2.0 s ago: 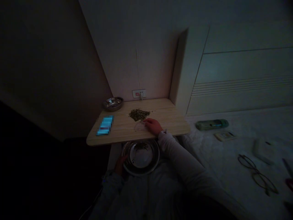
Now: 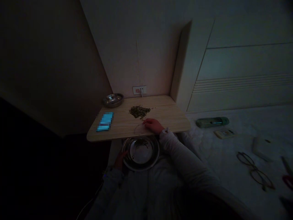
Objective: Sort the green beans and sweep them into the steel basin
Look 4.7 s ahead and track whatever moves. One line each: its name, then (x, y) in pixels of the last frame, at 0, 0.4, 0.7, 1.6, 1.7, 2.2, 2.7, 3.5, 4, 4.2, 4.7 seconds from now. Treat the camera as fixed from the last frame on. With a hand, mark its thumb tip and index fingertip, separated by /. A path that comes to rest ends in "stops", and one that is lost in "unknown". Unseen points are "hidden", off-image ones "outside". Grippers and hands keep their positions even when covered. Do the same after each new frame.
clear plastic scraper: (139, 128) (143, 121) (144, 120) (141, 124) (141, 125) (150, 114) (147, 118) (145, 120) (145, 121) stops
right hand: (146, 126)/(142, 125) (148, 120)/(145, 119) (148, 119)/(145, 117) (148, 122)/(144, 121) (148, 122)/(144, 121) (155, 114)/(153, 112) (153, 116)/(150, 115) (151, 118)/(149, 117) (151, 118)/(148, 118) stops

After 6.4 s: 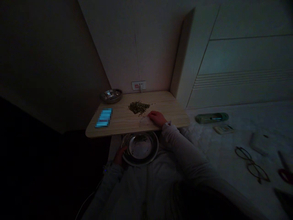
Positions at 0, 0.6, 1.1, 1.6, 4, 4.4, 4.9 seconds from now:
clear plastic scraper: (145, 120) (145, 121) (145, 119) (144, 116) (139, 123) (139, 123) (140, 121)

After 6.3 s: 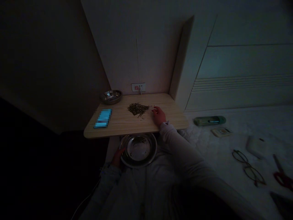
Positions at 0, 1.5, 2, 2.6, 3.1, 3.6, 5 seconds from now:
clear plastic scraper: (148, 109) (146, 113) (143, 113) (141, 116) (140, 118) (140, 119) (139, 122)
right hand: (153, 111)/(153, 107) (149, 112)/(149, 109) (148, 113)/(147, 111) (148, 115)/(145, 113) (147, 116)/(145, 114) (148, 119)/(145, 116) (147, 121)/(144, 119)

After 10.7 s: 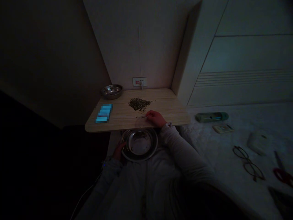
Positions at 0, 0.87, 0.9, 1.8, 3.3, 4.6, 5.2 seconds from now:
clear plastic scraper: (141, 121) (143, 113) (143, 113) (142, 117) (142, 117) (143, 116) (144, 115)
right hand: (148, 118)/(146, 117) (150, 113)/(148, 111) (149, 113)/(148, 111) (149, 115)/(148, 114) stops

